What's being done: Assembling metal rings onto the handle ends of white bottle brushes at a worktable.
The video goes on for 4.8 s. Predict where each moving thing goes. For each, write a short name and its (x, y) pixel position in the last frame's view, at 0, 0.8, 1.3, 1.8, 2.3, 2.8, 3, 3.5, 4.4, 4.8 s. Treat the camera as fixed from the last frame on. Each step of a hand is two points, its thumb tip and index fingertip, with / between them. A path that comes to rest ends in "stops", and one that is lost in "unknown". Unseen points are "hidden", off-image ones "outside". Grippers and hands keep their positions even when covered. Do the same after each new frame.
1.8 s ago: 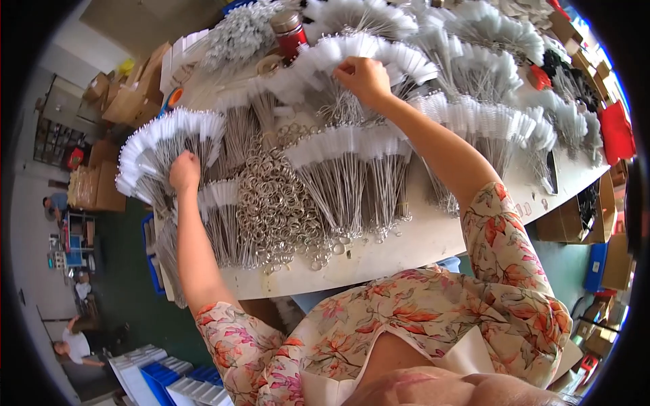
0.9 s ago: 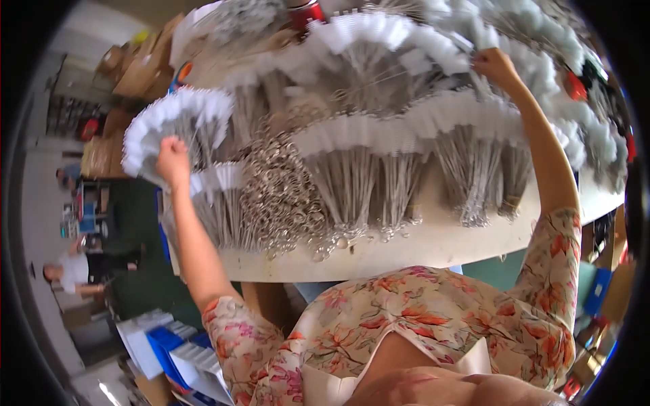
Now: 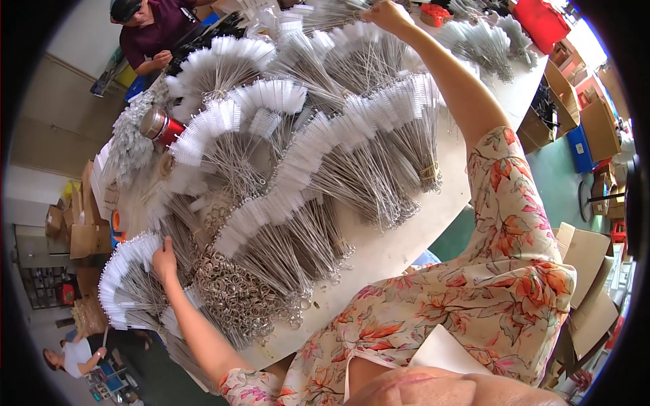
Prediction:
bunch of white bottle brushes: (350, 12) (371, 10) (250, 154) (260, 242) (248, 250) (311, 311) (334, 294) (355, 279) (382, 259) (366, 274)
left hand: (169, 238)/(166, 252) (164, 240)/(167, 243) (155, 237)/(157, 238) (163, 246)/(166, 237) (271, 270)/(273, 265) (306, 285)/(295, 285) (285, 313)/(252, 313) (338, 333)/(322, 318) (247, 303)/(244, 302) (260, 310)/(259, 308)
right hand: (365, 10)/(370, 18) (375, 10)/(375, 13) (263, 171)/(255, 189) (265, 252)/(252, 260) (258, 267)/(241, 259) (289, 252)/(279, 262) (296, 264)/(292, 274) (338, 319)/(340, 318) (342, 282)/(343, 279) (301, 313)/(299, 312)

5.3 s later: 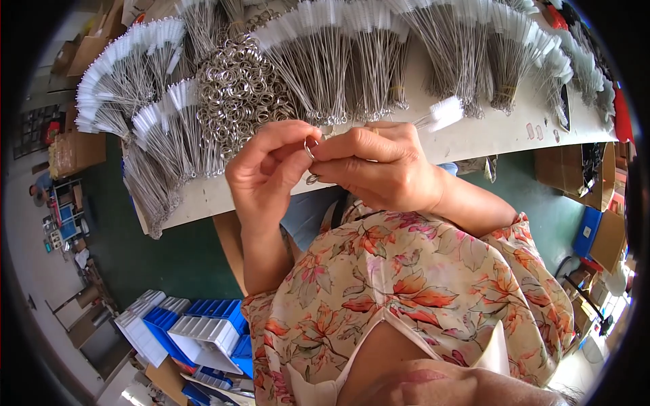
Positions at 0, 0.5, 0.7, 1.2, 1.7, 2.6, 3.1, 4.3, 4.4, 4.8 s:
bunch of white bottle brushes: (406, 126) (326, 151) (319, 149) (327, 169) (367, 145) (400, 138) (397, 138) (384, 144) stops
metal ring: (311, 148) (299, 147) (297, 141) (307, 161) (294, 143) hidden hidden (324, 172) stops
bunch of white bottle brushes: hidden hidden hidden hidden hidden hidden hidden (156, 176) (156, 210) (175, 112)
left hand: (306, 151)/(302, 128) (295, 157)/(278, 128) (294, 150)/(279, 123) (300, 165)/(294, 139) (288, 155)/(287, 129) (177, 125)/(165, 144) (180, 139)/(173, 155) (152, 185)/(156, 189) (148, 189)/(152, 191) (188, 121)/(185, 125)
right hand: (338, 171)/(326, 166) (320, 146)/(314, 144) (312, 137)/(305, 138) (323, 165)/(320, 167) (317, 152)/(313, 147) (348, 163)/(345, 160) (346, 164)/(343, 160) (305, 41)/(314, 35) (307, 40)/(313, 35) outside

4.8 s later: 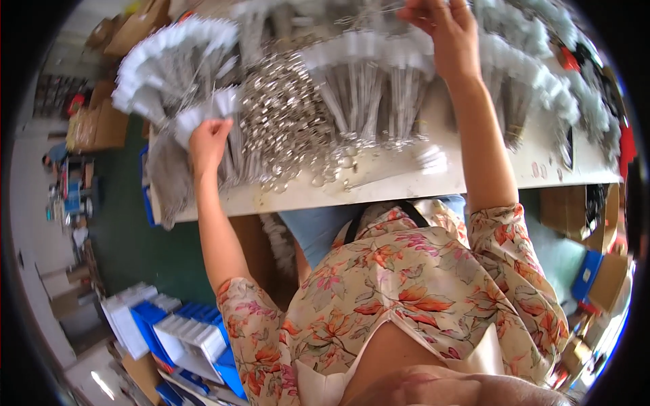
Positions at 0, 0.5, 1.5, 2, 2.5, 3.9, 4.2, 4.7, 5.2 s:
bunch of white bottle brushes: (404, 168) (404, 168) (404, 168) (404, 168) (404, 168) (403, 168) (418, 173) (369, 193) (355, 188)
metal ring: (347, 186) (347, 186) (347, 186) (347, 186) (347, 186) (346, 183) (338, 173) stops
bunch of white bottle brushes: (215, 110) (150, 106) (232, 106) (281, 83) (315, 151) (499, 185) (418, 184) (376, 184) (363, 187)
left hand: (227, 121)/(222, 124) (170, 110)/(169, 107) (236, 120)/(248, 114) (301, 109)/(316, 102) (364, 110)/(354, 99) (343, 186)/(338, 185) (334, 178)/(333, 172) (336, 179)/(335, 156) (322, 169)/(327, 144)
right hand: outside/(423, 0) (493, 80)/(498, 79) (563, 149)/(562, 148) (575, 66)/(568, 61) (427, 102)/(415, 82) (459, 186)/(452, 181) (363, 191)/(360, 187) (360, 175)/(355, 181) (347, 175)/(344, 174)

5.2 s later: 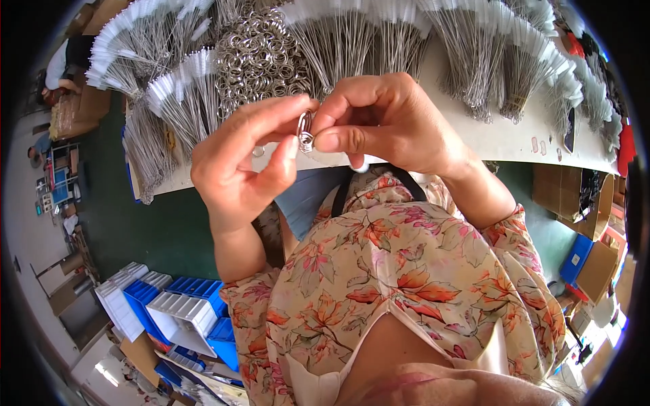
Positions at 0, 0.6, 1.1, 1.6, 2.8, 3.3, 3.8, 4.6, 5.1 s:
bunch of white bottle brushes: (335, 152) (291, 142) (245, 171) (204, 221) hidden hidden hidden hidden hidden
metal ring: (305, 127) (273, 135) (223, 150) (249, 162) hidden hidden hidden hidden hidden
bunch of white bottle brushes: (340, 150) (282, 145) (226, 186) (192, 234) hidden hidden hidden hidden hidden
left hand: (291, 130)/(295, 100) (242, 128)/(247, 116) (184, 165)/(200, 156) (244, 183)/(240, 164) (165, 41)/(157, 39) outside outside/(203, 4) (225, 73)/(233, 68) (222, 101)/(230, 94)
right hand: (321, 136)/(317, 135) (286, 132)/(281, 132) (235, 171)/(229, 160) (241, 170)/(244, 172) outside outside unknown

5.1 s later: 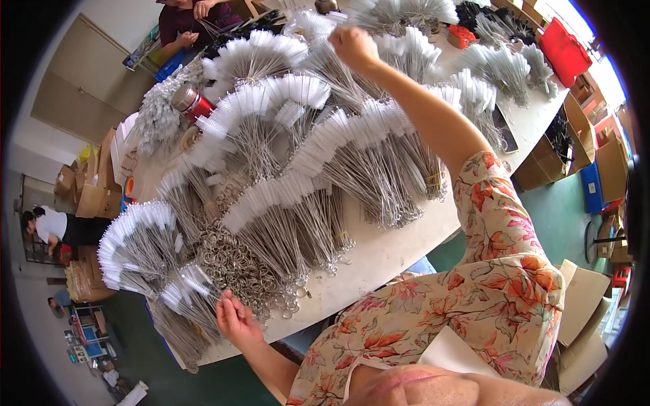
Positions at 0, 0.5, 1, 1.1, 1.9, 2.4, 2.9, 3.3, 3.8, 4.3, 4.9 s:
bunch of white bottle brushes: (327, 32) (370, 43) (289, 57) (262, 134) (346, 269) (406, 228) (327, 281) (329, 274) (286, 310) (278, 319) (358, 269)
metal ring: hidden hidden hidden hidden hidden hidden (257, 303) (267, 310) (259, 319) (258, 318) (317, 304)
left hand: (222, 302)/(225, 294) (222, 307)/(231, 297) (244, 269)/(242, 253) (258, 246)/(253, 230) (310, 323)/(261, 277) (264, 286)/(252, 283) (244, 302)/(250, 298) (260, 316)/(257, 306) (260, 328)/(240, 322) (256, 324)/(238, 315) (207, 288)/(203, 291)
right hand: (332, 38)/(334, 43) (379, 52)/(383, 47) (278, 53)/(272, 70) (255, 168)/(248, 179) (305, 303)/(304, 301) (353, 283)/(355, 278) (286, 303)/(281, 300) (288, 320)/(278, 319) (271, 322)/(268, 319) (265, 323)/(267, 321) (320, 291)/(317, 289)

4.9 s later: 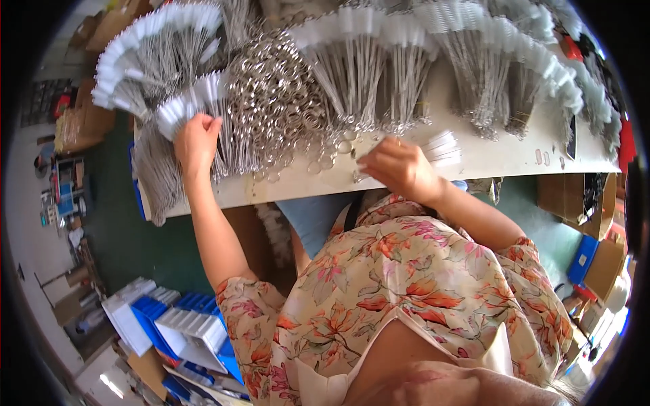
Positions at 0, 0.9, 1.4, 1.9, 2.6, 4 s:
bunch of white bottle brushes: hidden hidden (214, 81) (142, 108) (103, 152) (376, 155)
left hand: (217, 116)/(209, 120) (218, 113)/(214, 116) (217, 99)/(216, 102) (146, 105)/(148, 102) (111, 157)/(109, 150) (379, 107)/(380, 93)
right hand: (372, 159)/(371, 155) (487, 36)/(491, 36) (502, 47)/(502, 46) (587, 84)/(579, 75) (569, 107)/(569, 104) (411, 58)/(383, 65)

